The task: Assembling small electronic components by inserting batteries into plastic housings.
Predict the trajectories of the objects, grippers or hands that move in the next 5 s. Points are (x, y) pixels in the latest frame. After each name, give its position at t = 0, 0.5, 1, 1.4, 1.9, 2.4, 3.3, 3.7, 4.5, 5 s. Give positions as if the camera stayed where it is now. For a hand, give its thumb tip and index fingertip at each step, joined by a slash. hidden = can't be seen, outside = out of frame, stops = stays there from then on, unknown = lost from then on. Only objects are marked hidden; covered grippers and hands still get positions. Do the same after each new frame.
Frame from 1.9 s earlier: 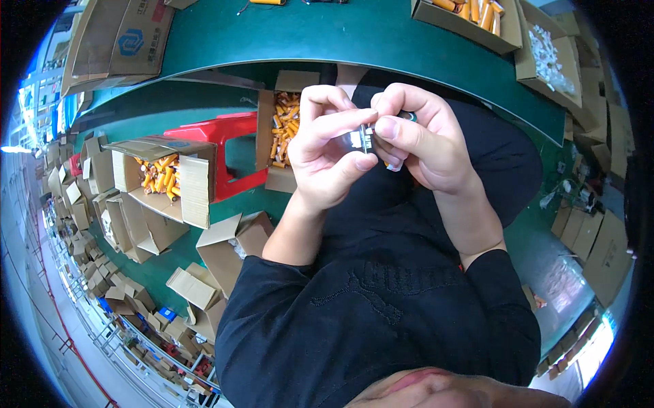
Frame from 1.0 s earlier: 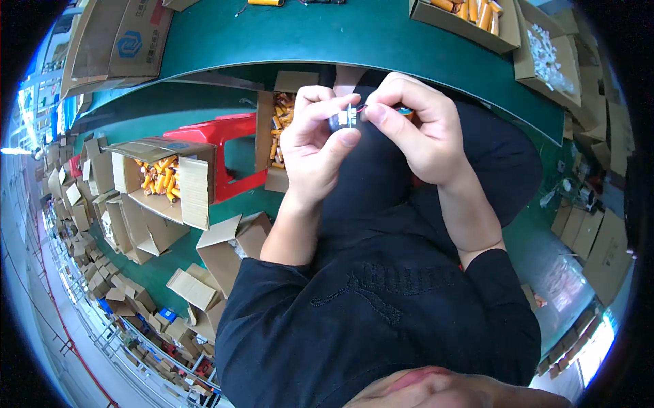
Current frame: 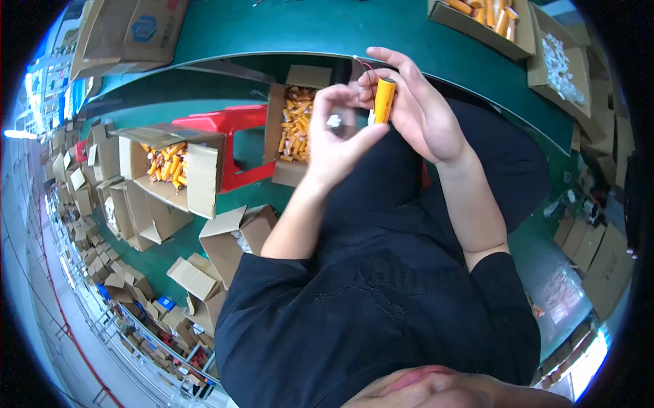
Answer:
small black circuit board module: (335, 122) (324, 123) (316, 70) (310, 32) (281, 16) (248, 2) (337, 107) (315, 101) (344, 148) (320, 129)
orange battery with wires: (383, 101) (346, 108) hidden hidden hidden hidden hidden hidden hidden hidden
orange battery with wires: outside outside outside outside outside outside (405, 67) (407, 72) (423, 143) (410, 129)
left hand: (371, 114)/(353, 88) (346, 122)/(346, 115) (296, 127)/(287, 124) (313, 31)/(309, 14) (287, 13)/outside (292, 7)/(291, 6) (377, 101)/(365, 87) (352, 90)/(346, 84) (375, 122)/(373, 114) (375, 133)/(365, 103)
right hand: (407, 70)/(370, 58) (401, 76)/(361, 57) (503, 50)/(459, 52) (486, 50)/(452, 58) (462, 53)/(439, 58) (447, 50)/(426, 59) (419, 68)/(401, 62) (418, 69)/(400, 63) (386, 113)/(373, 121) (389, 109)/(383, 110)

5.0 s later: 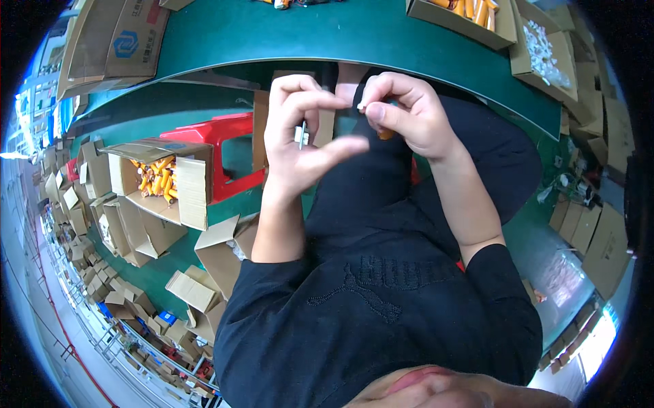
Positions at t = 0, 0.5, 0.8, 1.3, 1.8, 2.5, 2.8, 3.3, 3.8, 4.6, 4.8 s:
small black circuit board module: (301, 135) (342, 120) (347, 121) (353, 132) (354, 130) (351, 126) stops
orange battery with wires: (386, 129) (387, 114) (390, 118) (370, 155) (370, 147) (376, 144) stops
left hand: (357, 134)/(344, 104) (342, 135)/(359, 102) (349, 136)/(365, 102) (352, 148)/(369, 105) (358, 148)/(368, 103) (345, 143)/(361, 102) (342, 142)/(357, 99) (345, 142)/(358, 99) (344, 141)/(357, 99) (351, 136)/(359, 102) (357, 137)/(359, 103)
right hand: (369, 109)/(363, 110) (373, 125)/(369, 122) (370, 126)/(364, 121) (386, 126)/(377, 124) (374, 127)/(368, 122) (370, 124)/(364, 121) stops

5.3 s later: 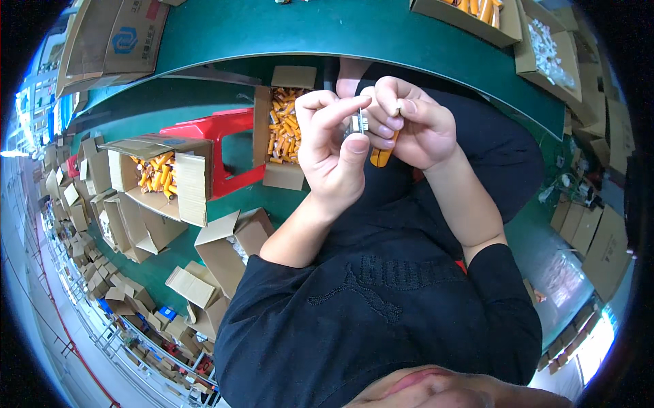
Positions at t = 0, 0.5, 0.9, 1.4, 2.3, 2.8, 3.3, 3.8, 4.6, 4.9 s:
small black circuit board module: (357, 123) (363, 122) (360, 119) (357, 117) (357, 112) (356, 112) (356, 120) (343, 113) stops
orange battery with wires: (383, 152) (382, 142) (381, 142) (379, 143) (378, 142) (386, 138) (395, 142) (389, 141) (393, 112) (393, 107)
left hand: (359, 137)/(361, 98) (361, 137)/(366, 98) (361, 135)/(366, 95) (367, 133)/(359, 90) (357, 126)/(360, 91) (363, 122)/(361, 91) (369, 128)/(369, 98) (360, 126)/(360, 97) (355, 125)/(355, 98) (355, 123)/(354, 97)
right hand: (400, 109)/(389, 107) (380, 116)/(371, 114) (380, 113)/(369, 111) (377, 107)/(366, 107) (376, 106)/(363, 106) (377, 102)/(367, 105) (374, 109)/(369, 114) (367, 109)/(358, 113) (367, 113)/(365, 116) (366, 105)/(362, 108)

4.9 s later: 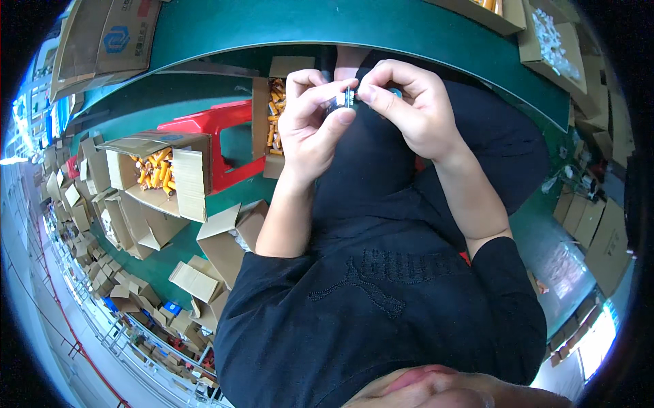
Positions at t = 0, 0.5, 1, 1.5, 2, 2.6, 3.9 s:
small black circuit board module: (342, 100) (338, 101) (293, 89) (343, 111) (257, 110) (257, 28) (298, 49)
orange battery with wires: (393, 96) (387, 103) (382, 110) (358, 98) hidden hidden hidden
orange battery with wires: hidden hidden hidden hidden hidden outside (330, 40)
left hand: (353, 113)/(352, 86) (347, 112)/(347, 88) (298, 94)/(299, 76) (372, 105)/(354, 84) (275, 106)/(255, 91) (273, 24)/(255, 3) (300, 48)/(334, 42)
right hand: (365, 94)/(361, 98) (359, 102)/(357, 108) (358, 105)/(357, 113) (370, 77)/(352, 70) (363, 72)/(353, 58) (368, 72)/(358, 65) (366, 71)/(356, 44)

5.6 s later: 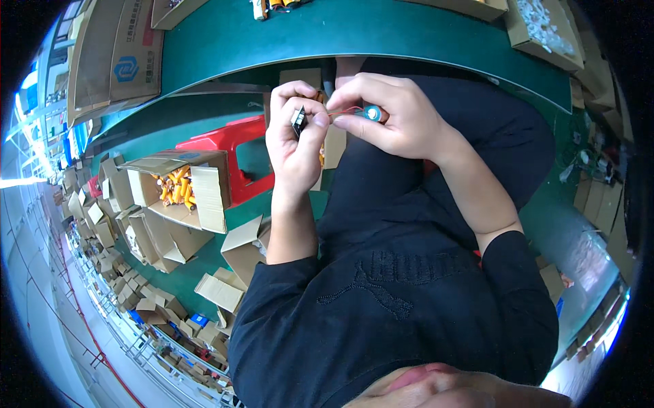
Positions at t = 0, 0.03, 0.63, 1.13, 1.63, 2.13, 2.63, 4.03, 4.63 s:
small black circuit board module: (298, 120) (298, 121) (331, 114) (332, 111) (335, 110) (335, 124) (341, 125) (324, 106) (327, 103)
orange battery with wires: (375, 113) (376, 116) (402, 94) (398, 122) (402, 102) (392, 108) (391, 106) (373, 103) (378, 100)
left hand: (325, 121)/(328, 116) (325, 121)/(328, 116) (337, 126)/(333, 89) (340, 123)/(337, 91) (343, 122)/(339, 91) (346, 133)/(340, 98) (354, 136)/(347, 100) (334, 120)/(327, 93) (332, 115)/(331, 92)
right hand: (345, 124)/(344, 116) (345, 122)/(344, 114) (372, 94)/(364, 95) (376, 81)/(363, 84) (378, 73)/(363, 76) (363, 101)/(359, 109) (363, 110)/(359, 118) (349, 105)/(344, 108) (354, 101)/(349, 105)

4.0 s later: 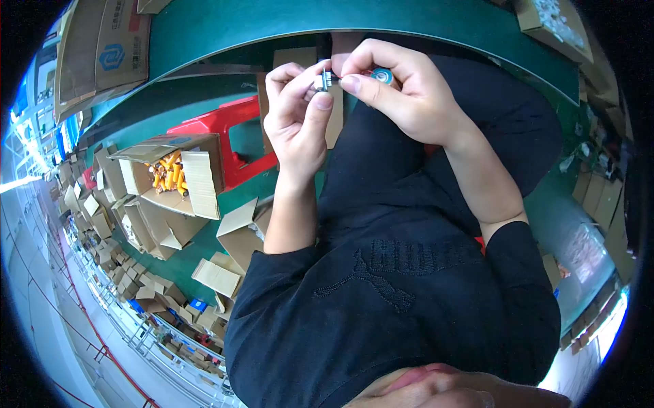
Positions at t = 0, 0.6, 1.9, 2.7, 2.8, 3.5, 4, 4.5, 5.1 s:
small black circuit board module: (322, 82) (325, 78) (258, 65) (211, 5) (206, 8) (211, 24) (171, 45) (326, 117) (285, 87)
orange battery with white pad: outside outside outside outside outside outside (171, 10) (355, 34) (363, 57)
left hand: (333, 97)/(326, 67) (331, 92)/(330, 67) (277, 68)/(255, 57) outside/(229, 6) outside/(227, 8) (225, 14)/(209, 14) (191, 29)/(177, 35) (339, 83)/(319, 72) (322, 77)/(324, 69)
right hand: (351, 81)/(345, 84) (356, 76)/(351, 80) (368, 33)/(355, 30) (363, 43)/(352, 39) (363, 42)/(352, 38) (349, 56)/(347, 55) (350, 57)/(348, 55) (356, 46)/(336, 44) (357, 76)/(340, 60)

